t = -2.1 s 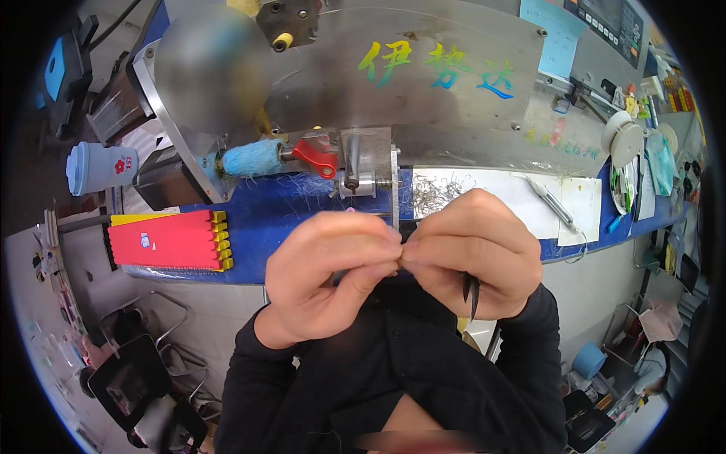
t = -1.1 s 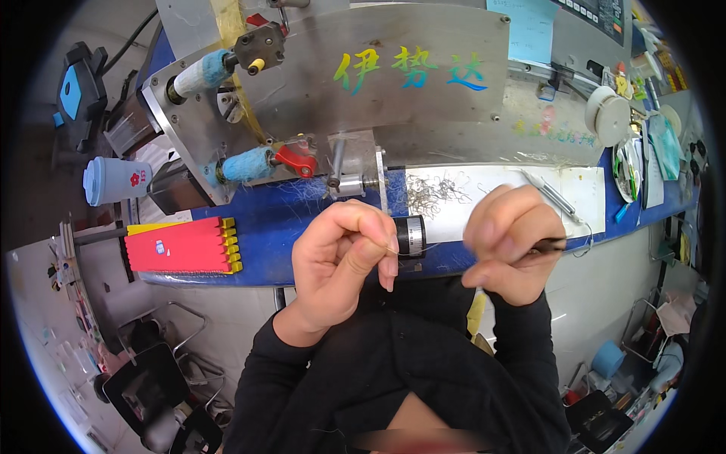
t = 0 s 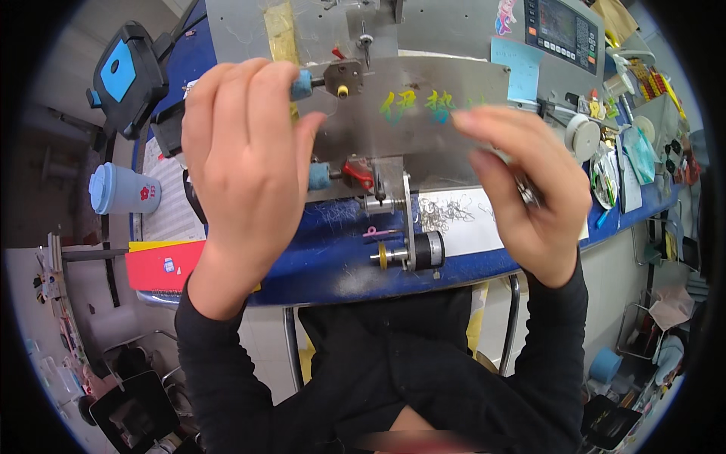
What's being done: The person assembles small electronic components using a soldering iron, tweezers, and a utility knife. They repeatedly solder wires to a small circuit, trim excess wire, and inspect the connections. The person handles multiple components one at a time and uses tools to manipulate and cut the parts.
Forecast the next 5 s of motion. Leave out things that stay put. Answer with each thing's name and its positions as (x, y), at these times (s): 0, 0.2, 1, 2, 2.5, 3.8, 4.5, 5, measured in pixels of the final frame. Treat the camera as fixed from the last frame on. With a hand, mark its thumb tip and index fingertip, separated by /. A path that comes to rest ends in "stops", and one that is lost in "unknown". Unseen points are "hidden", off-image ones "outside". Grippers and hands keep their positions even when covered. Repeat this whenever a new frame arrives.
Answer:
black thread snips: (526, 191) (453, 94) (407, 89) (413, 109) (434, 281) (515, 242) (489, 245) (524, 243)
silver glue tube: (541, 210) (541, 210) (541, 210) (541, 210) (541, 210) (475, 204) (443, 208) (481, 203)
small metal hook: hidden (369, 77) hidden hidden (390, 256) (404, 217) (395, 216) (401, 218)
left hand: (299, 120)/(292, 76) (284, 111)/(293, 68) (359, 102)/(325, 133) (323, 31)/outside (383, 270)/(376, 254) (387, 225)/(379, 217) stops
right hand: (482, 159)/(466, 128) (405, 78)/(389, 61) (368, 77)/(372, 75) (408, 111)/(402, 101) (404, 262)/(406, 262) (488, 210)/(490, 172) (473, 215)/(457, 175) (502, 207)/(499, 172)

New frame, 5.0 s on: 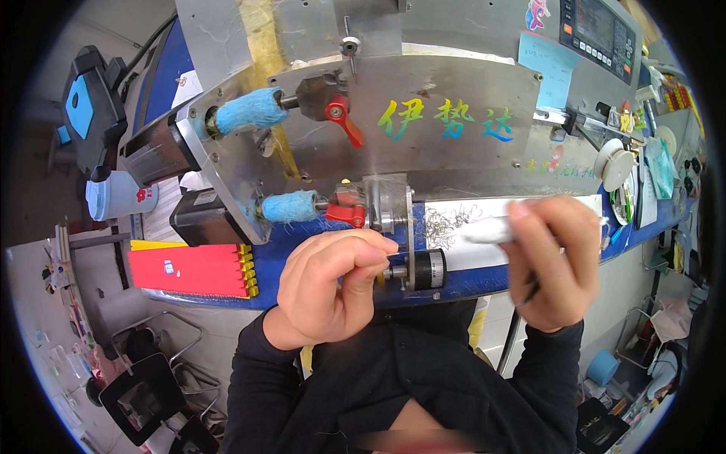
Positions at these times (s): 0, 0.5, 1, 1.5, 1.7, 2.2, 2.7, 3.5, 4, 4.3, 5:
black thread snips: (530, 286) (490, 314) (444, 340) (426, 260) (428, 271) (430, 296) (432, 318) (496, 374) (458, 360) (524, 246) (514, 232)
silver glue tube: (490, 230) (563, 226) (568, 230) stops
small metal hook: (396, 254) (428, 268) (399, 274) (382, 274) (382, 276) (382, 279) (405, 322) (430, 368) (410, 350) hidden hidden
left hand: (380, 252)/(371, 247) (414, 266)/(412, 261) (392, 273)/(390, 273) (368, 273)/(366, 276) (370, 273)/(364, 275) (376, 277)/(370, 276) (405, 282)/(405, 280) (426, 365)/(421, 365) (404, 345)/(399, 345) (356, 295)/(355, 294) (353, 266)/(349, 261)
right hand: (514, 236)/(515, 207) (558, 228)/(561, 211) (424, 279)/(423, 271) (425, 290)/(408, 237) (412, 283)/(399, 261) (403, 284)/(398, 267) (426, 305)/(418, 286) (466, 366)/(489, 350) (434, 340)/(445, 319) (511, 232)/(527, 211) (514, 231)/(517, 217)

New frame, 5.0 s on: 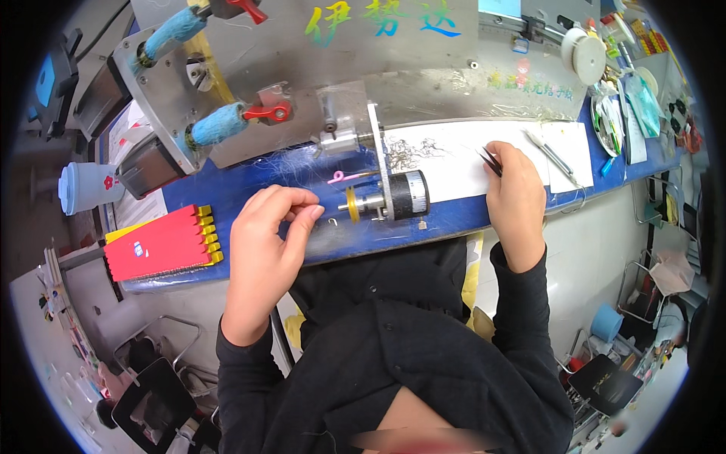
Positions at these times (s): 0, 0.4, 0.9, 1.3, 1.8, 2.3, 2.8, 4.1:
black thread snips: (493, 163) (504, 246) (435, 139) (400, 136) outside outside outside outside
rotary clamp with red lever: (233, 6) (233, 6) (233, 6) (233, 6) (233, 6) (271, 39) (271, 39) hidden
small metal hook: hidden (423, 242) (327, 147) (324, 150) (316, 18) outside outside hidden
left hand: (314, 210)/(310, 204) (385, 227)/(403, 210) (304, 160)/(289, 147) (310, 153)/(300, 134) (275, 72)/(257, 28) (219, 42)/outside (244, 60)/(215, 7) (226, 49)/(237, 18)
right hand: (494, 163)/(495, 147) (442, 227)/(431, 219) (357, 157)/(363, 137) (345, 155)/(353, 154) (356, 10)/(345, 33) outside/(298, 5) outside/(307, 5) outside/(290, 4)

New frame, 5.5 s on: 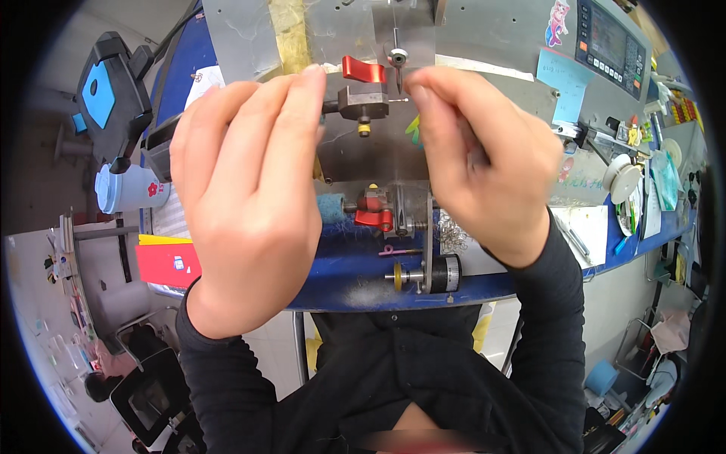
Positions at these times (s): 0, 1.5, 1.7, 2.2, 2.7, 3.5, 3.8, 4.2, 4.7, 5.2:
black thread snips: (472, 157) (550, 248) (522, 238) (519, 278) (488, 262) (448, 166) (436, 162) (431, 162) (445, 183) (487, 229)
rotary clamp with red lever: (363, 100) (361, 80) stops
small metal hook: hidden hidden hidden (485, 282) (424, 267) (399, 199) (394, 199) (393, 200) (392, 197) hidden
left hand: (286, 133)/(309, 86) (245, 181)/(232, 137) (318, 223)/(321, 188) (462, 282)/(477, 275) (408, 268)/(414, 263) (342, 219)/(365, 180) (355, 225)/(361, 189) (394, 234)/(364, 206) (360, 229)/(369, 209) (401, 260)/(396, 264)
right hand: (420, 95)/(414, 84) (532, 229)/(535, 221) (517, 236)/(520, 223) (489, 282)/(495, 270) (435, 274)/(441, 274) (416, 194)/(420, 212) (407, 187)/(412, 212) (406, 185)/(413, 214) (392, 220)/(386, 209) (428, 231)/(416, 193)

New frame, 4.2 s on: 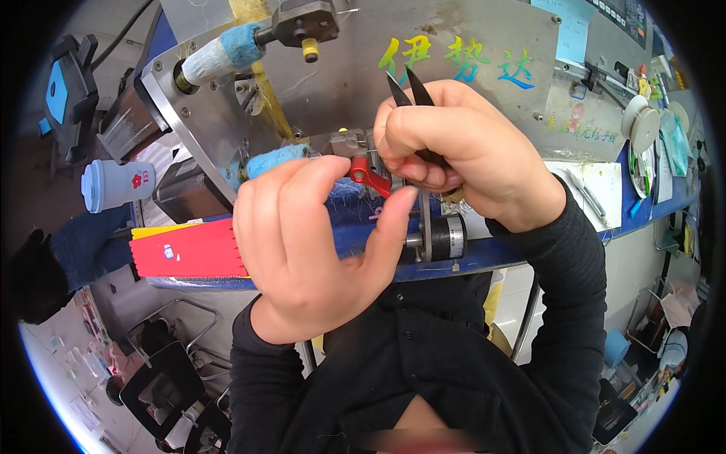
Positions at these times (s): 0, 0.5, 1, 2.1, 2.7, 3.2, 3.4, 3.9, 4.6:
black thread snips: (414, 100) (435, 126) (492, 180) (453, 188) (422, 303) (444, 288) (448, 287) (444, 305) (476, 88)
rotary clamp with red lever: (356, 162) (352, 158) (350, 154) (355, 145) stops
left hand: (381, 193)/(335, 159) (338, 190)/(342, 163) (391, 224)/(384, 228) (294, 174)/(296, 131) (380, 207)/(390, 194) (328, 195)/(333, 168) (345, 192)/(355, 171) (319, 187)/(297, 171) (239, 68)/(242, 29)
right hand: (386, 130)/(398, 165) (373, 175)/(368, 163) (419, 185)/(402, 142) (405, 155)/(392, 139) (423, 240)/(399, 216) (431, 262)/(406, 218) (437, 263)/(414, 221) (419, 255)/(409, 249) (433, 118)/(432, 37)

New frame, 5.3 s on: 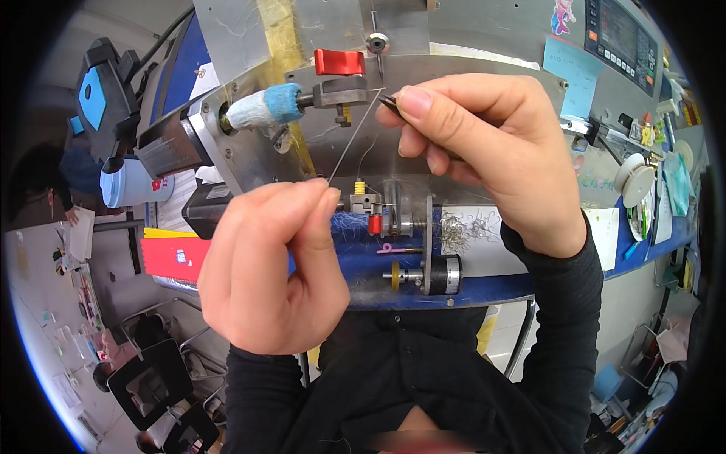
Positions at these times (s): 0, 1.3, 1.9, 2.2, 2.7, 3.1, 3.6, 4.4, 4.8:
black thread snips: (425, 123) (447, 228) (407, 204) (415, 199) (496, 323) (443, 319) (456, 322) (482, 339) (472, 343)
left hand: (315, 191)/(313, 186) (357, 218)/(354, 207) (353, 189)/(357, 189) (318, 205)/(316, 198) (321, 229)/(306, 207) (370, 261)/(367, 243) (389, 283)/(386, 271) (410, 319)/(414, 303) (420, 323)/(430, 314)
right hand: (404, 100)/(382, 117) (451, 238)/(447, 202) (430, 214)/(422, 191) (432, 212)/(428, 185) (467, 315)/(470, 307) (419, 306)/(412, 307) (428, 310)/(432, 301) (448, 336)/(442, 350) (434, 350)/(436, 366)

